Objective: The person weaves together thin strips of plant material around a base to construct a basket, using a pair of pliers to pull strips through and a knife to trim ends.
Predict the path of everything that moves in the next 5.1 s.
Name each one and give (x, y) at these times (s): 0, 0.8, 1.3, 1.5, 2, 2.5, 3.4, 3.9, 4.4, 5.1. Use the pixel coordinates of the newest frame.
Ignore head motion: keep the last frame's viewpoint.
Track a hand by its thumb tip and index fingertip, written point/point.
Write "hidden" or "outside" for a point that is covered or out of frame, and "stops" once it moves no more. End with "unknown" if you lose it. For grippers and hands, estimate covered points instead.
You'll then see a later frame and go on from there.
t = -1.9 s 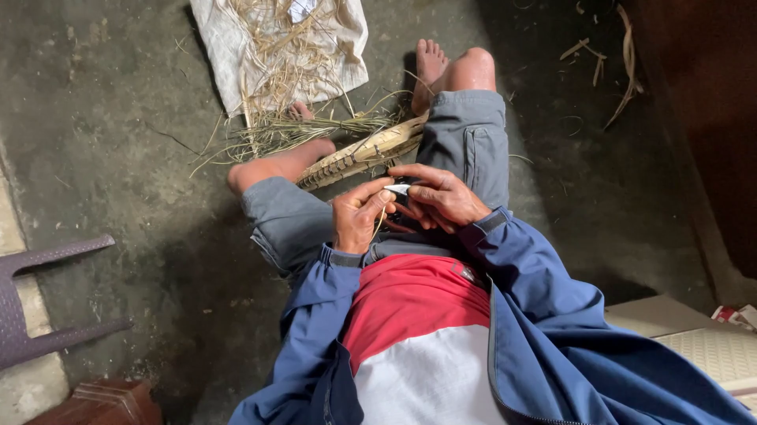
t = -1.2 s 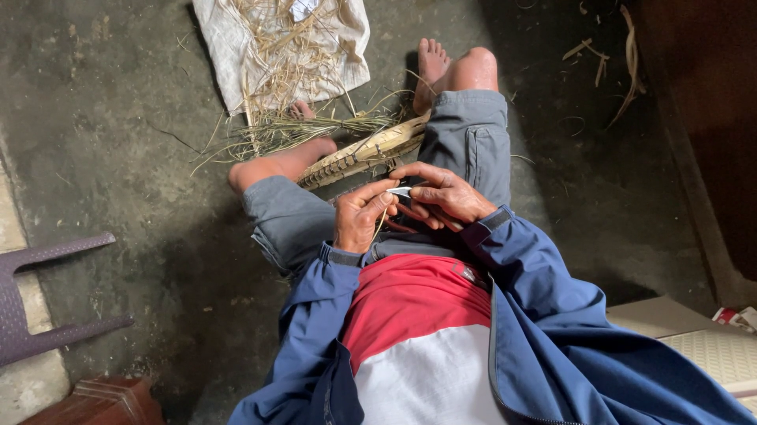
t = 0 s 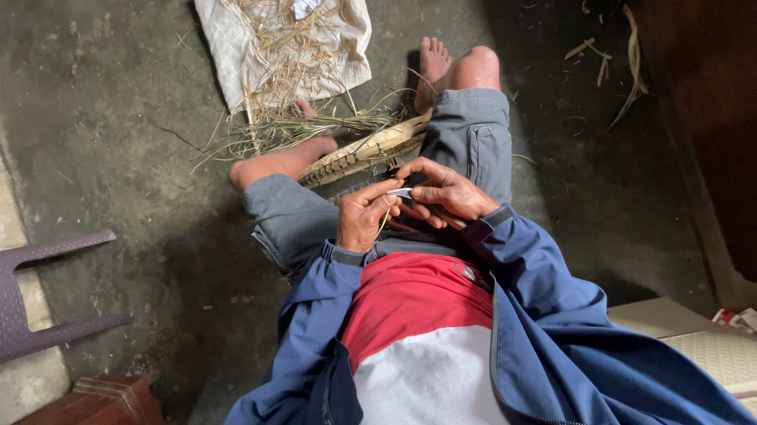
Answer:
small knife with wooden handle: (420, 197) (419, 198) (422, 199) (420, 200) (421, 201) (439, 188) (419, 197) stops
right hand: (413, 194)/(400, 178) (411, 193)/(399, 183) (413, 191)/(401, 184) (412, 195)/(399, 184) (414, 194)/(400, 186) (426, 171)/(412, 153) (412, 190)/(397, 182) (412, 190)/(398, 183) (414, 187)/(400, 181) (412, 193)/(395, 180)

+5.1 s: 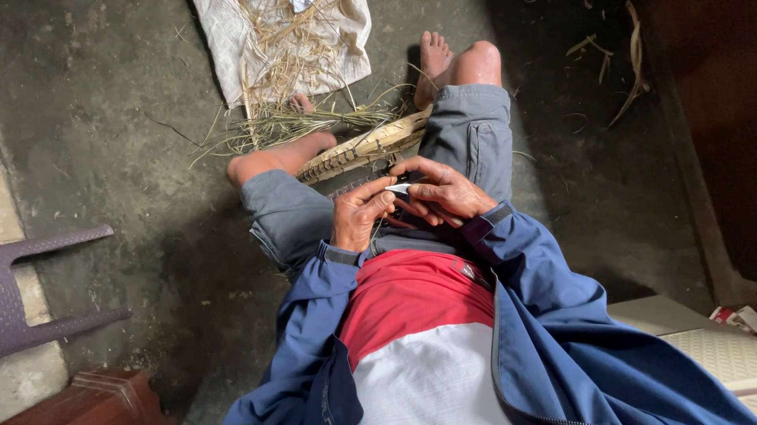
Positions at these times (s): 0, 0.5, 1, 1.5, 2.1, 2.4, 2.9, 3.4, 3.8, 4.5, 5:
right hand: (412, 190)/(395, 177) (411, 190)/(396, 180) (414, 188)/(399, 179) (409, 191)/(397, 181) (409, 190)/(397, 180) (414, 184)/(401, 178) (410, 192)/(396, 181) (410, 194)/(397, 180) (410, 190)/(398, 179) (419, 171)/(409, 160) (410, 192)/(393, 180)

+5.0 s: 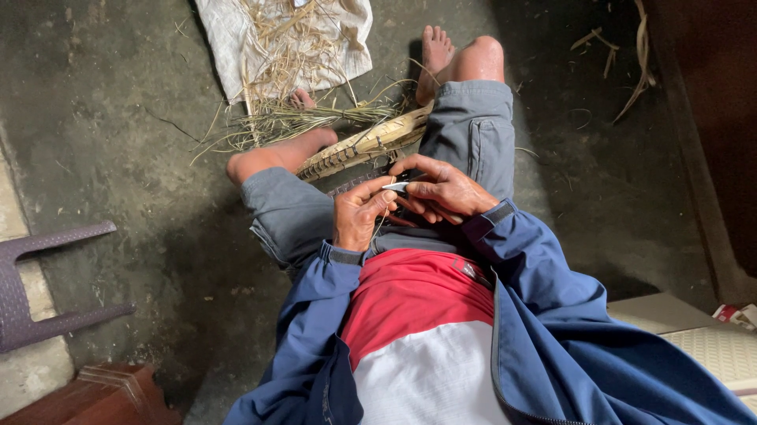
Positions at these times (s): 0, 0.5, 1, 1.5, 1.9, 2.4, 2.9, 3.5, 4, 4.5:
small knife with wooden handle: (416, 192) (418, 192) (419, 191) (404, 179) hidden hidden hidden (404, 187) stops
thin green plant strip: (383, 216) (383, 217) (383, 217) (377, 221) (334, 200) (278, 173) (307, 174) (338, 146) (345, 134) (350, 130)
left hand: (394, 192)/(389, 176) (393, 193)/(390, 180) (392, 194)/(390, 179) (383, 194)/(383, 185) (258, 190)/(265, 192) (274, 173)/(274, 176) (303, 175)/(306, 171) (317, 162)/(317, 157) (324, 148)/(328, 146) (331, 146)/(334, 149)
right hand: (410, 190)/(393, 178) (412, 186)/(397, 178) (411, 185)/(396, 175) (403, 187)/(386, 173) (399, 197)/(385, 184) (394, 201)/(389, 193) (389, 195)/(388, 187) (366, 132)/(361, 123) (355, 114)/(361, 117) (357, 113)/(362, 116)

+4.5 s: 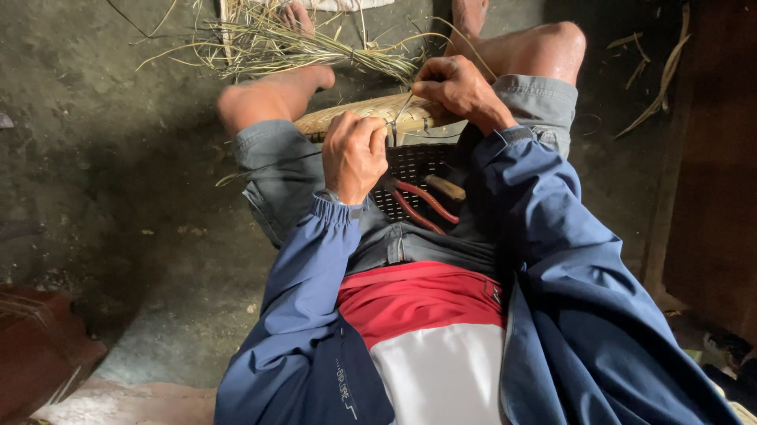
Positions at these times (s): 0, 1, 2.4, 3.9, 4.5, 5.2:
right hand: (412, 88)/(417, 93) (415, 89)/(419, 92) (415, 89)/(419, 93) (414, 87)/(418, 91) (414, 87)/(418, 89) (422, 78)/(422, 77)

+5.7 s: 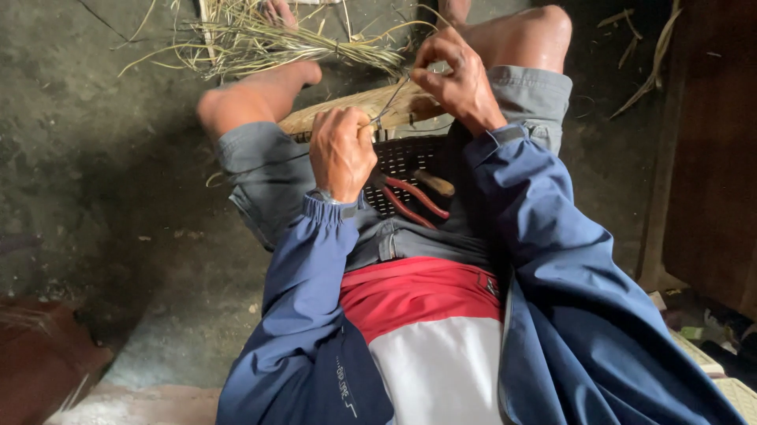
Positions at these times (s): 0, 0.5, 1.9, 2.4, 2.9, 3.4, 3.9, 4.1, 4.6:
thin green plant strip: (390, 102) (385, 116) (394, 113) (492, 57) (395, 111) (400, 109) (404, 108) (412, 104) (403, 108)
left hand: (358, 130)/(362, 131) (375, 124)/(373, 130) (371, 133)/(368, 136) (365, 139)/(367, 148) (368, 138)/(367, 144) (371, 140)/(369, 149) (371, 141)/(370, 148) stops
right hand: (416, 73)/(421, 72) (393, 113)/(397, 106) (418, 98)/(417, 93) outside (414, 88)/(403, 81) (446, 51)/(441, 58) (460, 48)/(478, 24) (500, 48)/(483, 38) (435, 80)/(426, 64)

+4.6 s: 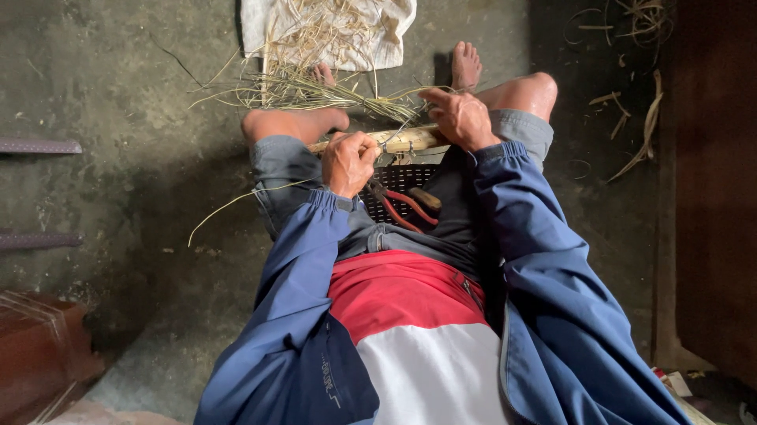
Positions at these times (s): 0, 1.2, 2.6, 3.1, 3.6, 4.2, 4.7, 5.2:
thin green plant strip: (400, 128) (393, 135) (386, 139) (398, 130) (386, 142) (387, 138) (385, 142) (382, 150)
left hand: (374, 150)/(372, 150) (368, 150)/(368, 155) (371, 154)/(369, 154) (372, 154)/(370, 157) (372, 156)/(369, 156) (369, 160)/(369, 157) (358, 155)/(360, 157) (364, 180)/(366, 177)
right hand: (429, 111)/(422, 99) (414, 112)/(415, 74) (382, 141)/(377, 130) (417, 105)/(422, 99) (387, 134)/(382, 124) (394, 134)/(391, 119) (394, 129)/(392, 116) (397, 125)/(394, 115)

